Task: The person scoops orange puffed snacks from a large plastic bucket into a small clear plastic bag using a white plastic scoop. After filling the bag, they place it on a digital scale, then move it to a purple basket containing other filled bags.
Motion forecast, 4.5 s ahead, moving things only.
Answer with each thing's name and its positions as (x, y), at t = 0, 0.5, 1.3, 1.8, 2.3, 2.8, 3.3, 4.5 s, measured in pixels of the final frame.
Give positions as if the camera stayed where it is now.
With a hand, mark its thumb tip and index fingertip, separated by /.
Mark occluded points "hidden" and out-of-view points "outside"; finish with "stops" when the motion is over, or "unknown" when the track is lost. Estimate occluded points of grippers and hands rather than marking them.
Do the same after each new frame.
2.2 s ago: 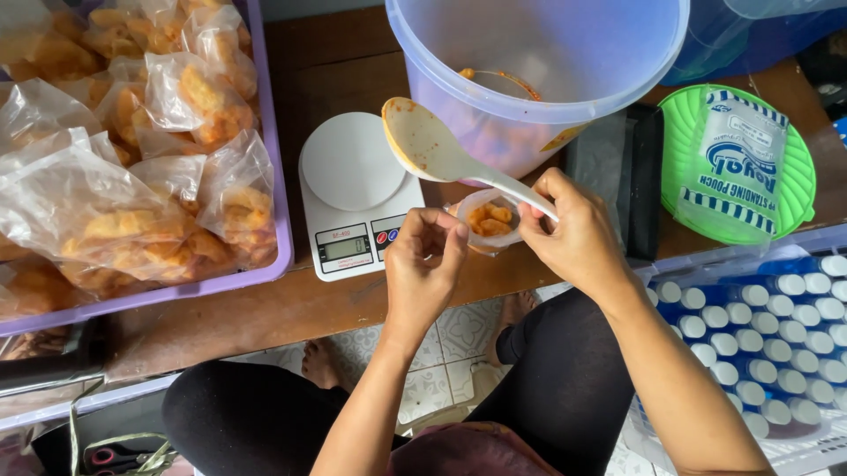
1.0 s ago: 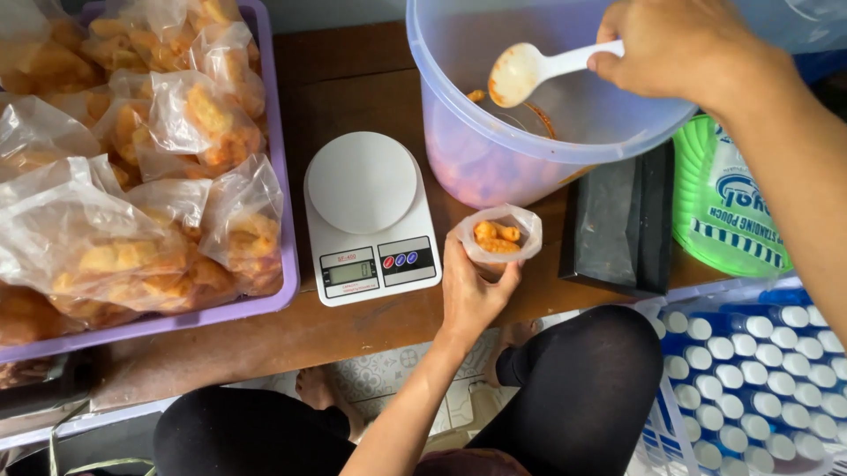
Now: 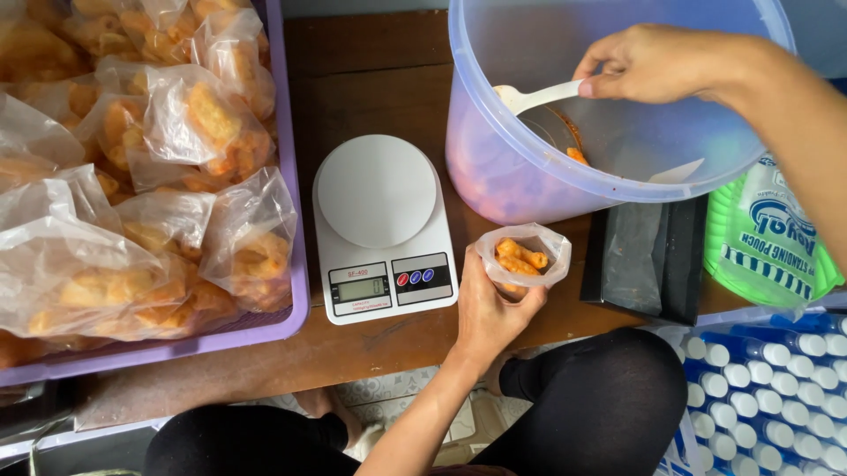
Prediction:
white plastic scoop: (531, 99) (570, 70) (671, 183) (640, 194) (613, 98) (595, 110) (608, 144) (592, 69)
small clear plastic snack bag: (521, 260) (523, 257) (545, 271) (546, 269) (530, 282) (538, 294) (538, 292) (525, 261)
left hand: (539, 283)/(504, 239) (550, 287)/(500, 240) (570, 307)/(519, 245) (568, 306)/(515, 248) (545, 311)/(511, 264) (543, 315)/(513, 269) (543, 313)/(513, 267) (538, 286)/(503, 242)
right hand: (580, 91)/(581, 94) (678, 77)/(656, 69) (826, 230)/(794, 180) (806, 249)/(780, 197) (706, 97)/(693, 80) (674, 85)/(640, 96) (632, 136)/(617, 130) (700, 73)/(676, 60)

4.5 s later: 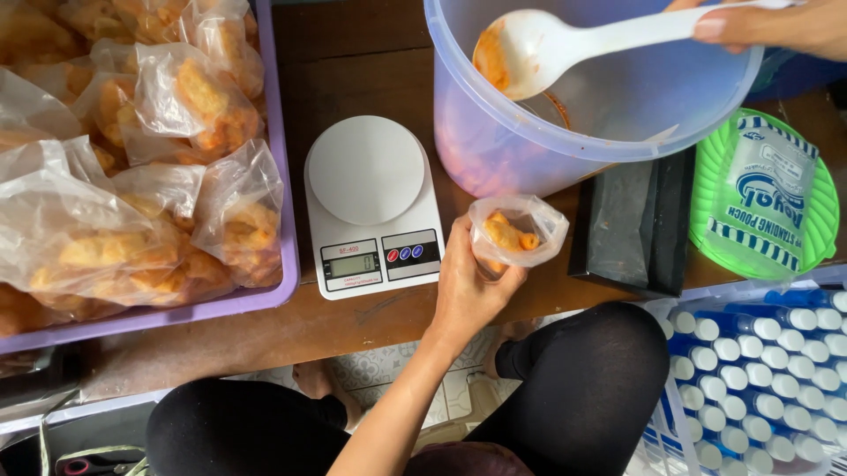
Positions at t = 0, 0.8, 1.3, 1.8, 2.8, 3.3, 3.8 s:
white plastic scoop: (580, 45) (616, 172) (583, 215) (609, 33) (522, 71) (522, 56) (604, 22)
right hand: (684, 44)/(662, 33) (792, 187)/(739, 147) (754, 248)/(704, 194) (718, 44)/(707, 15) (565, 66)/(562, 64) (596, 48)/(585, 43) (730, 38)/(702, 17)

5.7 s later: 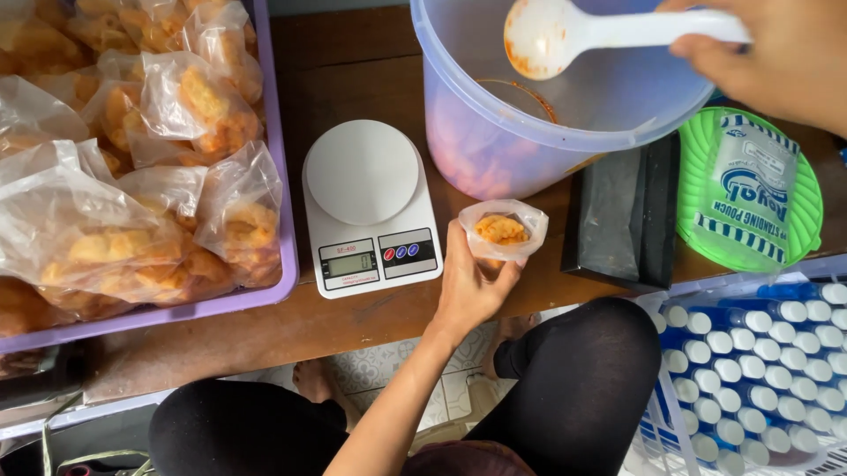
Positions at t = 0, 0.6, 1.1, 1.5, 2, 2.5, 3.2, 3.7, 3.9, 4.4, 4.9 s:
white plastic scoop: (589, 32) (571, 109) (567, 100) (551, 90) (594, 118) (637, 146) (587, 193) (602, 39) (577, 78) (530, 85) (514, 54)
small clear plastic snack bag: (502, 233) (504, 242) (511, 242) (498, 240) (511, 223) (521, 243) (517, 237) (532, 238) stops
left hand: (518, 259)/(487, 219) (514, 270)/(487, 221) (499, 279)/(490, 209) (521, 275)/(495, 212) (530, 267)/(504, 208) (545, 278)/(525, 228) (527, 273)/(517, 208) (530, 274)/(524, 219) stops
right hand: (669, 45)/(661, 20) (606, 91)/(597, 82) (588, 93)/(580, 93) (608, 71)/(589, 66) unknown

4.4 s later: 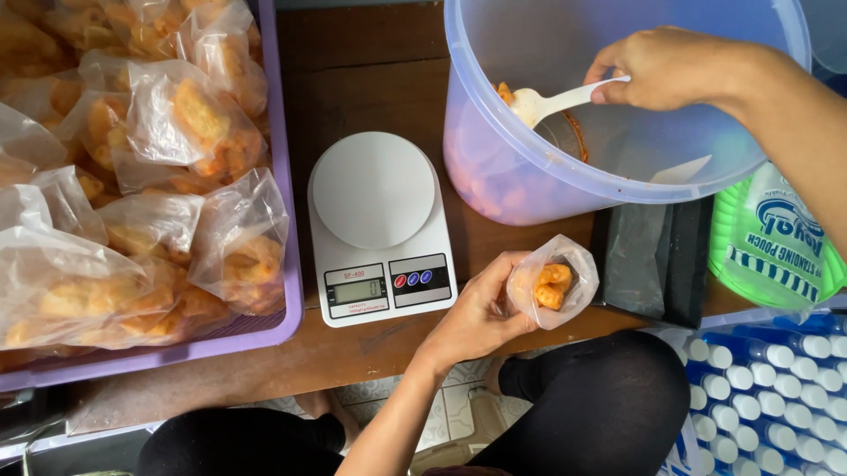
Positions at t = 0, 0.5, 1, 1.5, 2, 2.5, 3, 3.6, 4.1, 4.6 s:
white plastic scoop: (549, 104) (536, 72) (632, 40) (668, 187) (656, 209) (620, 257) (677, 202) (567, 242) (588, 218) (580, 254)
small clear plastic snack bag: (552, 283) (549, 281) (547, 271) (548, 299) (547, 299) (546, 289) (545, 283) (540, 292) (550, 302) (555, 303)
left hand: (547, 320)/(546, 262) (546, 319)/(545, 261) (551, 317)/(544, 255) (556, 327)/(555, 271) (546, 335)/(549, 260) (551, 334)/(548, 262) (539, 324)/(539, 254) (548, 339)/(547, 262) (557, 340)/(566, 268) (549, 337)/(556, 272)
right hand: (596, 94)/(595, 91) (624, 67)/(605, 63) (783, 58)/(750, 34) outside/(816, 161) outside/(821, 209) (818, 322)/(744, 272) (803, 282)/(793, 234) (580, 265)/(579, 282) (574, 272)/(570, 262) (598, 280)/(598, 261)

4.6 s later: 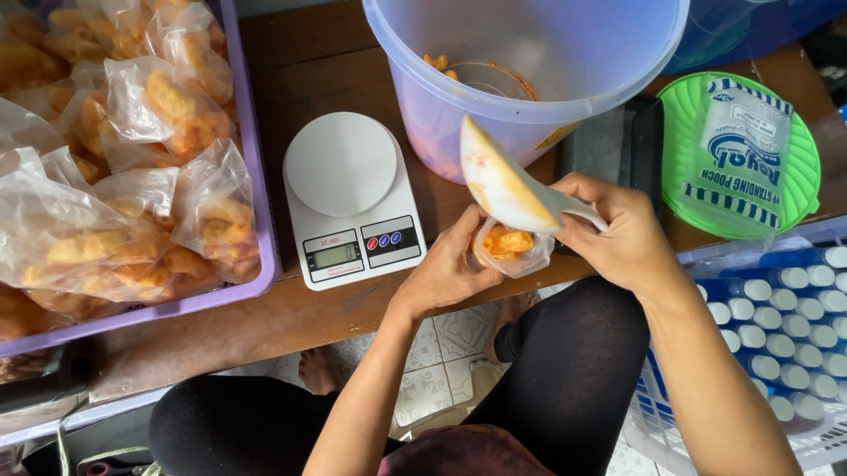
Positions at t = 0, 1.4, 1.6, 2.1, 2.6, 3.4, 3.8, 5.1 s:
white plastic scoop: (529, 196) (450, 189) (456, 207) (454, 176) (518, 34) (484, 78) (477, 58) (506, 29)
small clear plastic snack bag: (512, 245) (500, 244) (501, 245) (502, 233) (515, 218) (500, 222) (495, 210) (489, 213)
left hand: (511, 278)/(511, 216) (500, 242)/(492, 218) (487, 226)/(478, 198) (472, 230)/(453, 204) (509, 239)/(510, 221) (477, 238)/(505, 203) (489, 234)/(490, 206) (489, 233)/(484, 210)
right hand: (548, 218)/(546, 200) (519, 228)/(529, 203) (520, 244)/(521, 209) (518, 229)/(526, 195) (570, 47)/(565, 30) (529, 68)/(525, 65) (532, 53)/(520, 46) (584, 22)/(561, 7)

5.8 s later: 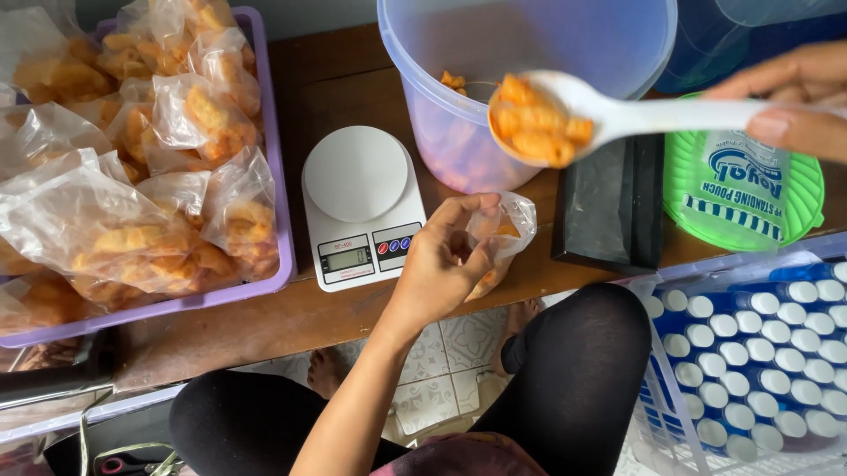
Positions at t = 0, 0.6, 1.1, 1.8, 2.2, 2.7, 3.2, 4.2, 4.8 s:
white plastic scoop: (606, 119) (622, 231) (594, 222) (581, 195) (585, 193) (565, 195) (562, 186) (551, 168) (589, 108)
small clear plastic snack bag: (503, 235) (516, 227) (509, 223) (492, 216) (471, 215) (475, 216) (477, 219) (475, 209) (472, 208)
left hand: (492, 244)/(495, 206) (498, 264)/(528, 205) (492, 261)/(509, 200) (492, 245)/(495, 190) (472, 229)/(476, 181) (496, 228)/(489, 187) (479, 233)/(485, 184) (487, 214)/(474, 178) (475, 226)/(470, 184)
right hand: (749, 129)/(713, 96) (723, 224)/(680, 210) (672, 196)/(656, 185) (642, 171)/(644, 166) (682, 192)/(644, 152) (638, 201)/(620, 157) (626, 169)/(625, 153) (630, 187)/(605, 136) (587, 225)/(590, 209)

